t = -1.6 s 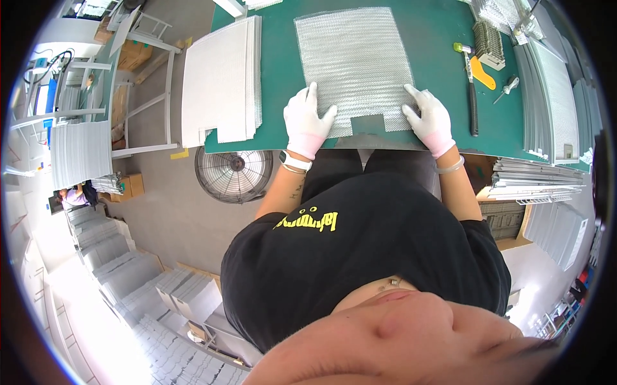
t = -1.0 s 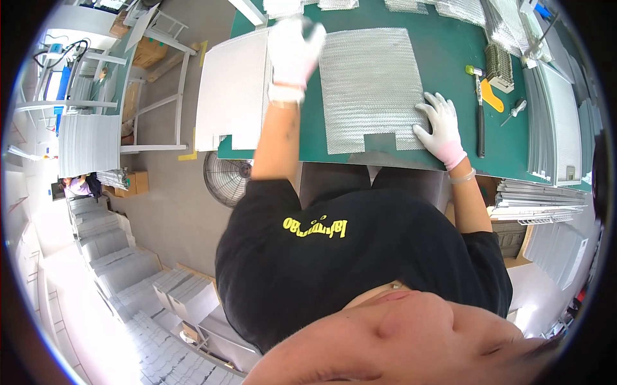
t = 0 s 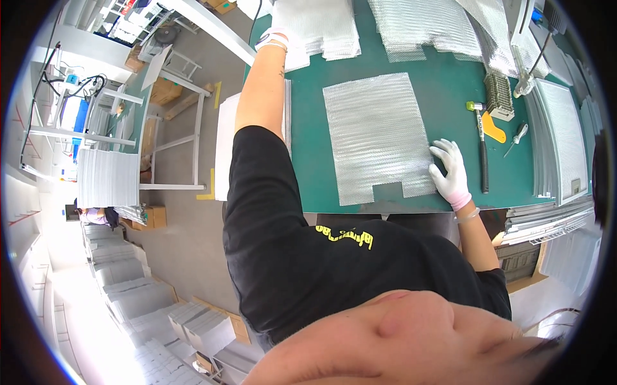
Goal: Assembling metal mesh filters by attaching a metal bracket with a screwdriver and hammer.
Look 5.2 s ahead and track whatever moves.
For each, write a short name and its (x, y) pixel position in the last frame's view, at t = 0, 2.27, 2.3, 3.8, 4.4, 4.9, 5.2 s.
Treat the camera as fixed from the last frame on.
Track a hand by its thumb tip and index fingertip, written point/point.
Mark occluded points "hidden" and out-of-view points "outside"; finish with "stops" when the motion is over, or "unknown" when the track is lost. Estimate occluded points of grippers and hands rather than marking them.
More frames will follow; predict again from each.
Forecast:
notched metal mesh sheet: hidden hidden hidden (349, 107) (361, 137) (377, 135) (377, 133)
left hand: (291, 40)/(277, 36) (353, 184)/(337, 161) (353, 184)/(336, 161) (363, 174)/(349, 148) (347, 177)/(320, 149) (363, 167)/(341, 142) (363, 168)/(341, 143)
right hand: (433, 166)/(433, 149) (418, 153)/(424, 131) (418, 153)/(424, 131) (405, 197)/(424, 154) (417, 172)/(420, 148) (423, 167)/(428, 148) (422, 166)/(427, 148)

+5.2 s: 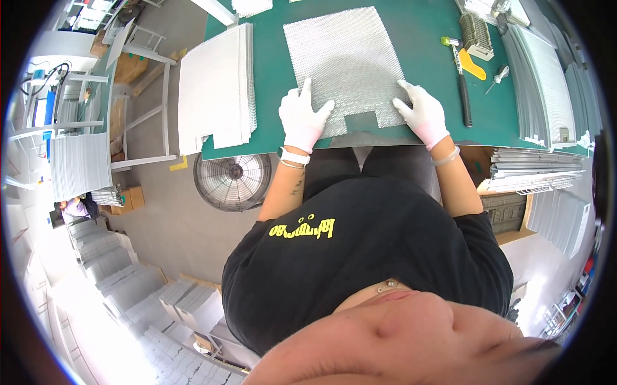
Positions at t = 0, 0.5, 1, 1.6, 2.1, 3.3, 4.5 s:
stack of notched metal mesh sheets: (345, 69) (352, 80) (351, 96) (358, 95) (360, 99) (357, 97) (353, 100)
small gray-green bracket: hidden (479, 52) (368, 167) (362, 177) (362, 177) (374, 161) (362, 157)
left hand: (332, 105)/(307, 81) (333, 117)/(325, 88) (361, 179)/(375, 149) (315, 157)/(317, 150) (321, 160)/(326, 155) (343, 151)/(355, 154) (357, 163)/(367, 158)
right hand: (397, 100)/(401, 82) (480, 53)/(482, 44) (390, 159)/(397, 155) (363, 176)/(362, 153) (366, 178)/(365, 163) (382, 158)/(375, 154) (379, 152)/(377, 154)

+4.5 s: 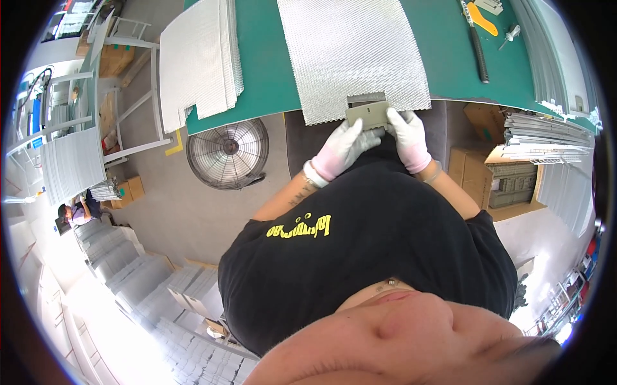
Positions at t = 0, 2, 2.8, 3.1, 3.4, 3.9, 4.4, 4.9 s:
stack of notched metal mesh sheets: (353, 53) (367, 19) (363, 12) (363, 12) (363, 12) (363, 12) (364, 3) outside
small gray-green bracket: (368, 116) (384, 58) (371, 57) (371, 57) (371, 57) (371, 57) (363, 37) (354, 35)
bendable aluminum frame strip: hidden (543, 157) (368, 130) (399, 180) (397, 191) (416, 184) (419, 186) (422, 187)
left hand: (362, 123)/(374, 118) (385, 76)/(383, 58) (165, 136)/(183, 108) (223, 69)/(238, 60) (305, 30)/(321, 37) (394, 100)/(409, 98) (416, 35)/(423, 36) (410, 43)/(412, 32)
right hand: (387, 111)/(383, 115) (503, 162)/(499, 151) (547, 164)/(539, 148) (572, 103)/(562, 84) outside (422, 71)/(415, 55) (435, 107)/(433, 81) (429, 106)/(431, 79)

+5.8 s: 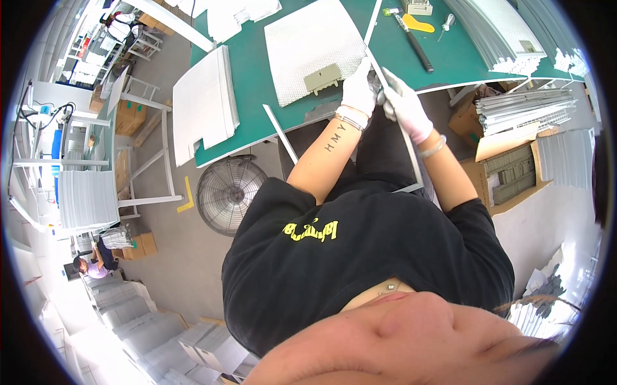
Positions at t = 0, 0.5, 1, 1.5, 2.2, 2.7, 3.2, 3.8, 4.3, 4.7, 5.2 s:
stack of notched metal mesh sheets: (314, 49) (304, 58) (278, 36) outside outside outside outside outside outside (185, 6) outside
small gray-green bracket: (322, 78) (319, 85) (311, 86) (268, 35) (281, 21) (283, 25) (293, 36) (296, 46) (244, 68) (255, 76) (263, 62)
bendable aluminum frame strip: (405, 190) (410, 186) (404, 164) (318, 120) (315, 95) (314, 94) (323, 100) (326, 103) (325, 95) (318, 101) (317, 100)
left hand: (366, 62)/(372, 58) (259, 101)/(263, 96) (257, 119)/(216, 103) (203, 76)/(196, 65) (218, 53)/(212, 61) (216, 57)/(210, 61) (216, 59)/(203, 60) (215, 64)/(211, 62) (160, 84)/(159, 69) (183, 88)/(171, 70) (185, 85)/(172, 72)
right hand: (384, 86)/(380, 71) (354, 62)/(355, 64) (372, 57)/(366, 52) outside/(368, 3) outside outside outside/(374, 5) (362, 13)/(375, 17) (302, 25)/(290, 4) outside unknown

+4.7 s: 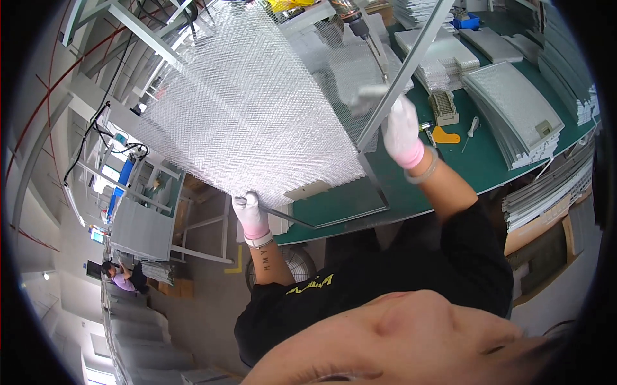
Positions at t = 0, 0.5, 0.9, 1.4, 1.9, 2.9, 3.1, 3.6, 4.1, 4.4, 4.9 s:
stack of notched metal mesh sheets: (255, 120) (251, 122) (251, 122) (251, 123) (258, 125) (284, 140) (292, 144) (290, 149) (313, 157) (316, 163) (319, 162)
small gray-green bracket: (308, 190) (308, 192) (309, 189) (310, 188) (313, 194) (315, 188) (319, 192) (318, 188) (334, 201) (338, 205) (339, 208)
bendable aluminum frame strip: (352, 218) (351, 218) (350, 218) (350, 218) (350, 219) (332, 218) (330, 217) (330, 218) (339, 217) (344, 217) (349, 218)
left hand: (252, 192)/(243, 176) (253, 192)/(244, 178) (255, 190)/(246, 177) (256, 192)/(246, 176) (256, 196)/(246, 180) (264, 194)/(257, 186) (269, 196)/(266, 198) (271, 194)/(267, 209) (292, 204)/(285, 196) (298, 210)/(293, 197) (291, 211)/(289, 200)
right hand: (385, 95)/(353, 94) outside outside (261, 4)/(263, 2) (299, 60)/(287, 50) (360, 159)/(366, 145) (364, 160)/(371, 161) (354, 141)/(367, 143) (376, 169)/(377, 158) (398, 164)/(394, 149) (441, 167)/(451, 147)

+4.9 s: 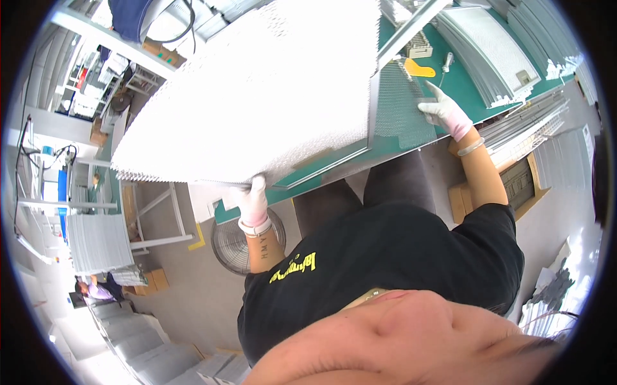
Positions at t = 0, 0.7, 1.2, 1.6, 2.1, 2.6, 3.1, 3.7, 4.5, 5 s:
stack of notched metal mesh sheets: (280, 106) (257, 111) (286, 113) (310, 138) (309, 156) (353, 209) (356, 213) (324, 180) (293, 127) (287, 135)
bendable aluminum frame strip: (328, 167) (329, 167) (320, 161) (395, 97) (311, 159) (324, 154) (323, 156) (307, 149) (311, 161) (307, 169)
thin metal mesh sheet: (403, 108) outside hidden hidden hidden hidden hidden hidden hidden hidden
left hand: (256, 174)/(249, 161) (248, 175)/(244, 162) (226, 169)/(214, 156) (272, 172)/(259, 159) (251, 187)/(253, 174) (307, 207)/(313, 184) (309, 196)/(314, 179) (272, 201)/(268, 184) (225, 146)/(222, 140) (229, 137)/(185, 134)
right hand: (421, 101)/(425, 80) outside (364, 112)/(375, 106) (366, 126)/(360, 115) (395, 89)/(386, 83) (455, 227)/(454, 183) (465, 223)/(439, 194) (433, 151)/(418, 128) (364, 58)/(334, 41) (307, 90)/(266, 88)

